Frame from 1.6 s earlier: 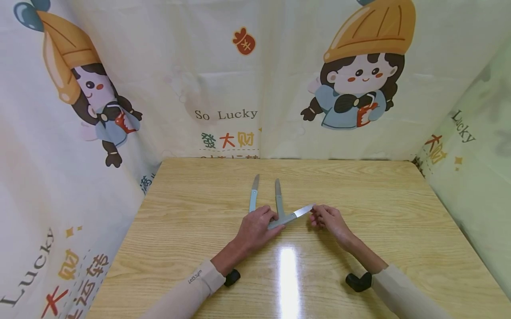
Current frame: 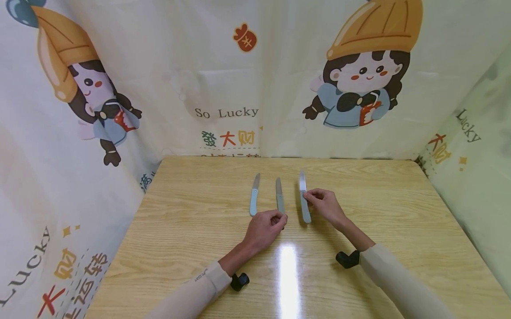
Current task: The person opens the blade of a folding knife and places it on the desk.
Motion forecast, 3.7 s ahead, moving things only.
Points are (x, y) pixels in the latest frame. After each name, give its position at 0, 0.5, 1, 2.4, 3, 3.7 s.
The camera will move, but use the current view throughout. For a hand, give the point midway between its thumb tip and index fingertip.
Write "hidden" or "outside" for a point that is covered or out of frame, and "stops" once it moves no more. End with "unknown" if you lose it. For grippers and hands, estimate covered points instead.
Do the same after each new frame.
left hand: (287, 221) (286, 223) (284, 223) (257, 212) (253, 215) (280, 221)

